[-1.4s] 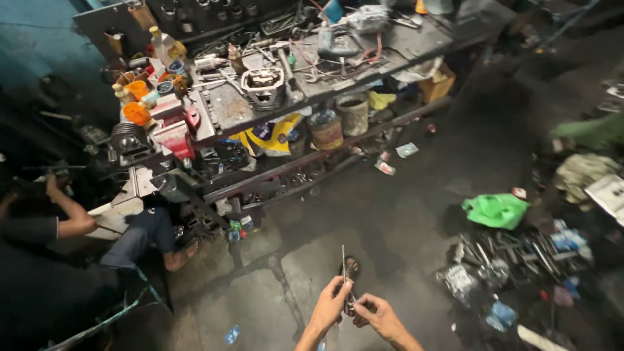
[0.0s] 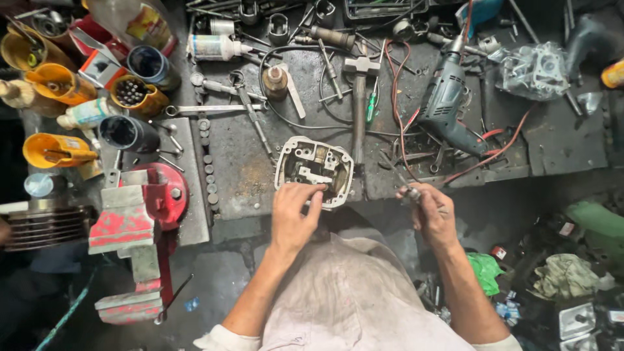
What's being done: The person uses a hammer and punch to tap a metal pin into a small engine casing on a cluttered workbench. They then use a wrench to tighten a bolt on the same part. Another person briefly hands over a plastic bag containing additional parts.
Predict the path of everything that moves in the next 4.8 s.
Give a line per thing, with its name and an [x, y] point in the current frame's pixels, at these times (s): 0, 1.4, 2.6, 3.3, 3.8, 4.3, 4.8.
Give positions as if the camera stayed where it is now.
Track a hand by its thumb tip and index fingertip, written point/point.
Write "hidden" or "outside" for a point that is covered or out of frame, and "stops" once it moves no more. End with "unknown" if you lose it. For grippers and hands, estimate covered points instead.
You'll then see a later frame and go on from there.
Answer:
T-handle tap wrench with thin bit: [411, 193] [372, 178] [365, 182] [357, 182] [355, 194] [346, 193] [373, 200]
aluminium engine cylinder head: [314, 173] [319, 173] [312, 178] [298, 176] [293, 188] stops
left hand: [320, 195]/[321, 187] [348, 188]/[314, 157] [356, 203]/[310, 161] [296, 159]/[291, 145] [297, 159]/[295, 146] [295, 168]/[291, 153] [299, 171]/[295, 158]
right hand: [422, 193]/[402, 190] [366, 185]/[366, 172] [367, 156]/[367, 139] [361, 175]/[357, 155] [389, 223]/[372, 227] [368, 212]/[363, 221] [383, 188]/[392, 174]

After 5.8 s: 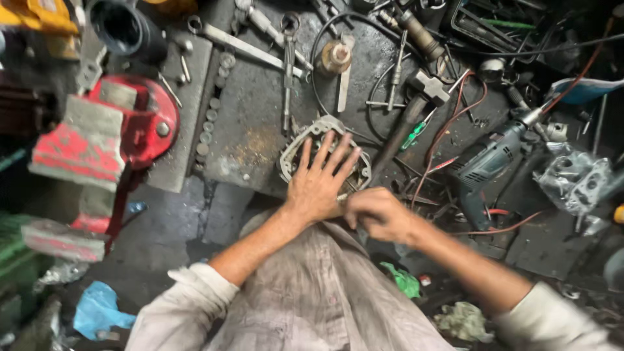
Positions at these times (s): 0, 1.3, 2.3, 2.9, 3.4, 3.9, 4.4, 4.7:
T-handle tap wrench with thin bit: [346, 201] hidden hidden hidden [347, 251] [343, 249] [340, 247] [338, 245]
aluminium engine cylinder head: [325, 159] [315, 176] [311, 182] [310, 188] [307, 193] [303, 195] stops
left hand: [359, 201]/[359, 145] [337, 207]/[347, 160] [339, 213]/[341, 166] [331, 217]/[338, 171] [329, 233]/[336, 179] [337, 231]/[336, 180] [318, 224]/[333, 183] [326, 234]/[333, 182]
right hand: [356, 224]/[351, 215] [345, 243]/[331, 248] [349, 246]/[335, 250] [344, 257]/[329, 259] [342, 236]/[356, 230] [326, 252]/[325, 237] [339, 262]/[322, 262] [336, 237]/[351, 221]

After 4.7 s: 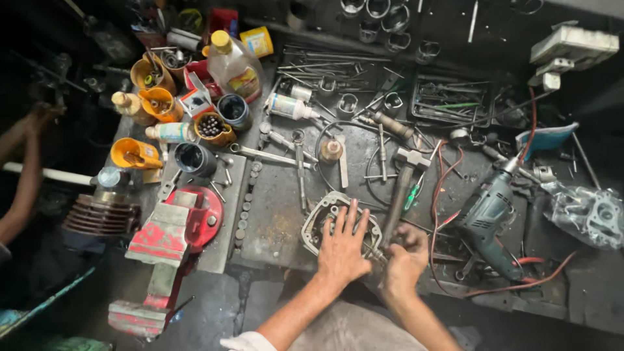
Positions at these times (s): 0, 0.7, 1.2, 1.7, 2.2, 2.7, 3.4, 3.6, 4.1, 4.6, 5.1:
T-handle tap wrench with thin bit: [378, 255] hidden hidden [374, 269] hidden hidden hidden hidden hidden hidden hidden
aluminium engine cylinder head: [340, 227] [338, 230] [338, 235] [336, 239] [334, 242] [332, 245] [331, 248] [331, 250] [330, 255] [327, 257] [327, 261]
left hand: [368, 260]/[364, 208] [368, 264]/[363, 216] [356, 259]/[361, 218] [370, 270]/[358, 223] [369, 266]/[352, 223] [357, 267]/[350, 227] [347, 266]/[347, 230] [357, 275]/[348, 233] [357, 281]/[347, 236] [364, 287]/[346, 238] [355, 292]/[342, 244]
right hand: [375, 248]/[385, 233] [367, 273]/[368, 253] [389, 299]/[370, 294] [367, 270]/[378, 258] [364, 294]/[357, 273] [379, 314]/[360, 310] [378, 320]/[355, 314] [387, 321]/[362, 316] [358, 316]/[354, 293] [358, 294]/[361, 287] [365, 326]/[356, 333]

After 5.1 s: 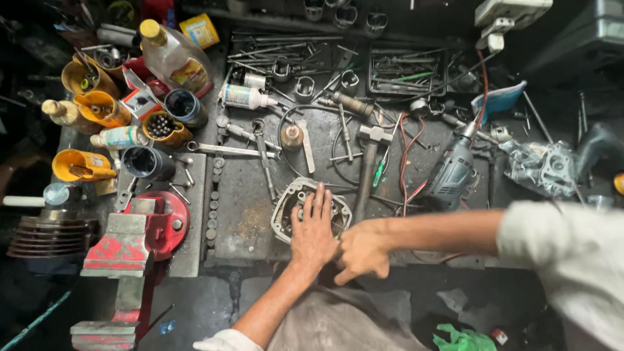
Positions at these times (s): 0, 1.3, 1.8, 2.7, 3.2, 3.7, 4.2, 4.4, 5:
T-handle tap wrench with thin bit: hidden [342, 249] hidden hidden [345, 256] [340, 258] [337, 260] [335, 257] hidden
aluminium engine cylinder head: [311, 213] [307, 226] [306, 224] [305, 225] [304, 230] [303, 231] [301, 235] [303, 234] [302, 239]
left hand: [341, 238]/[323, 195] [342, 243]/[323, 202] [332, 242]/[323, 201] [337, 244]/[322, 204] [336, 251]/[323, 207] [331, 254]/[320, 212] [334, 254]/[319, 214] [332, 266]/[320, 216] [326, 256]/[319, 219]
right hand: [353, 264]/[345, 270] [339, 249]/[349, 232] [359, 280]/[341, 284] [364, 285]/[353, 288] [343, 248]/[350, 241] [364, 288]/[345, 298] [341, 256]/[347, 250] [336, 252]/[344, 244] [354, 298]/[342, 299]

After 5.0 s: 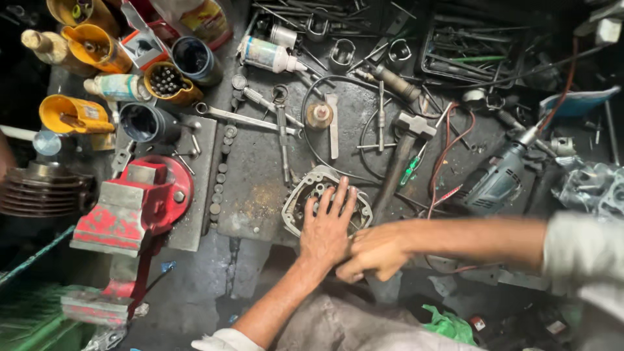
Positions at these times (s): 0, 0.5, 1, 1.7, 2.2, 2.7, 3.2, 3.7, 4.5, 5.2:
aluminium engine cylinder head: [327, 206] [325, 209] [323, 210] [322, 213] [319, 218] [320, 217] [320, 221] stops
left hand: [349, 228]/[350, 187] [347, 229]/[349, 189] [355, 243]/[347, 194] [333, 223]/[344, 192] [350, 239]/[345, 199] [336, 222]/[344, 194] [346, 247]/[344, 204] [336, 230]/[344, 200] [345, 256]/[340, 210] [341, 248]/[342, 206]
right hand: [374, 275]/[362, 275] [348, 261]/[351, 259] [381, 282]/[363, 284] [361, 289]/[344, 282] [352, 271]/[356, 263] [353, 294]/[338, 283] [351, 287]/[350, 282] [345, 289]/[336, 282] [354, 262]/[368, 256] [349, 291]/[339, 284]

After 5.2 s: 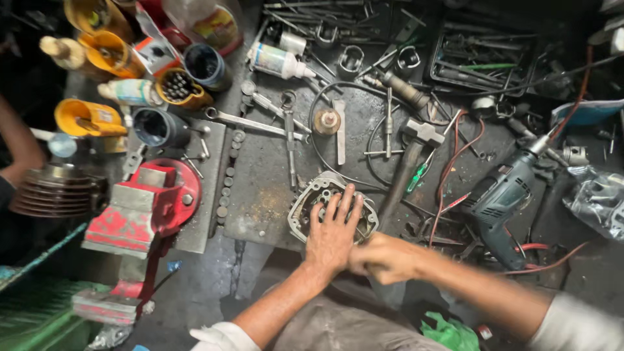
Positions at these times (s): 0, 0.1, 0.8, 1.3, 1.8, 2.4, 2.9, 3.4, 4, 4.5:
T-handle tap wrench with thin bit: [367, 250] [366, 250] [367, 252] [368, 253] [369, 256] [369, 259] [366, 261] [363, 262] hidden hidden
aluminium engine cylinder head: [332, 212] [332, 213] [331, 213] [330, 217] [330, 216] [329, 219] [328, 220] [326, 223] [325, 231] [323, 229]
left hand: [356, 236]/[358, 194] [367, 247]/[357, 199] [357, 240]/[355, 196] [355, 251]/[353, 201] [355, 242]/[353, 199] [356, 251]/[350, 203] [359, 248]/[352, 204] [348, 260]/[349, 211] [341, 249]/[348, 215] [348, 260]/[345, 214]
right hand: [365, 278]/[356, 270] [367, 253]/[374, 237] [390, 278]/[371, 280] [370, 258]/[382, 252] [383, 285]/[365, 287] [369, 258]/[381, 253] [385, 287]/[369, 289] [370, 264]/[386, 253] [365, 304]/[348, 305] [357, 272]/[361, 276]

